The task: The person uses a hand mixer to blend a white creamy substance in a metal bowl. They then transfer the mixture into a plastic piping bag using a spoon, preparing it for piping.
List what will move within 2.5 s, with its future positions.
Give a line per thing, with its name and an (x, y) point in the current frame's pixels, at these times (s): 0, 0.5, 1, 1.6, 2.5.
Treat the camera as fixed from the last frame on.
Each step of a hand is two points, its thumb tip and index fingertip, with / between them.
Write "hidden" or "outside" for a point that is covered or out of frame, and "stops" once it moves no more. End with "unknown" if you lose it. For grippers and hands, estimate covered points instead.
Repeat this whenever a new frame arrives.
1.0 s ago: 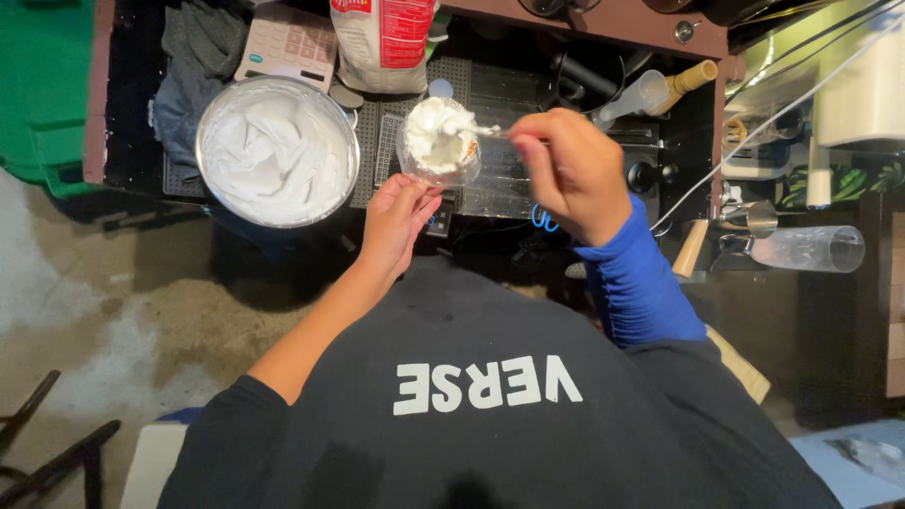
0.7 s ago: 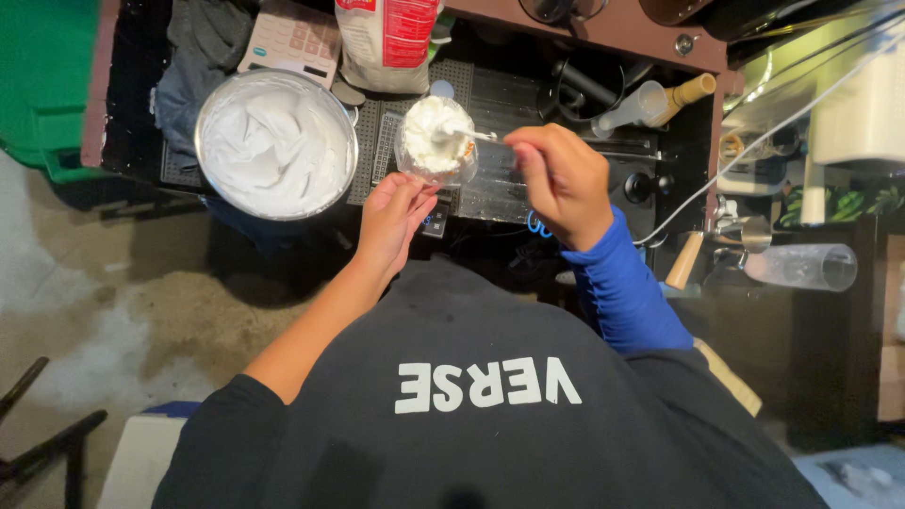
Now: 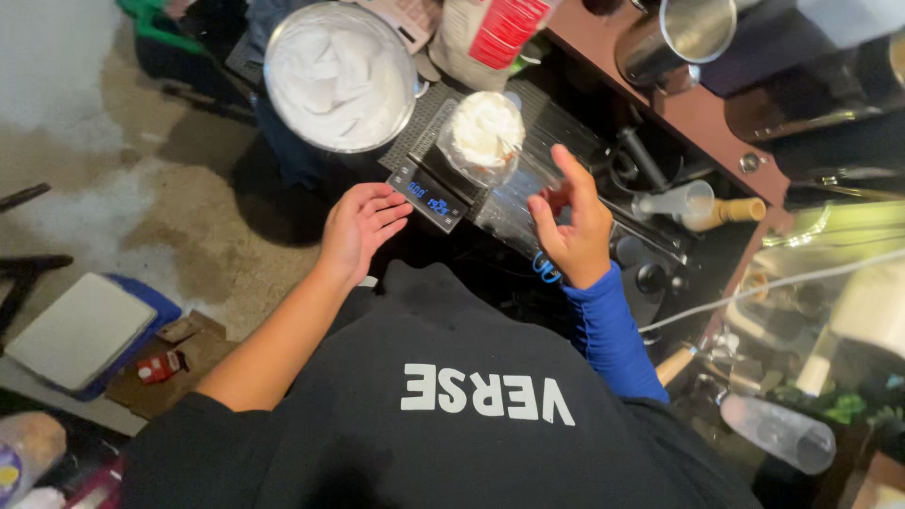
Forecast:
gray-blue cloth: (269, 20) (269, 20) outside outside outside
left hand: (365, 188)/(386, 192) outside outside outside outside
right hand: (537, 201)/(568, 152) (411, 317)/(411, 275) (184, 181)/(191, 162) outside outside

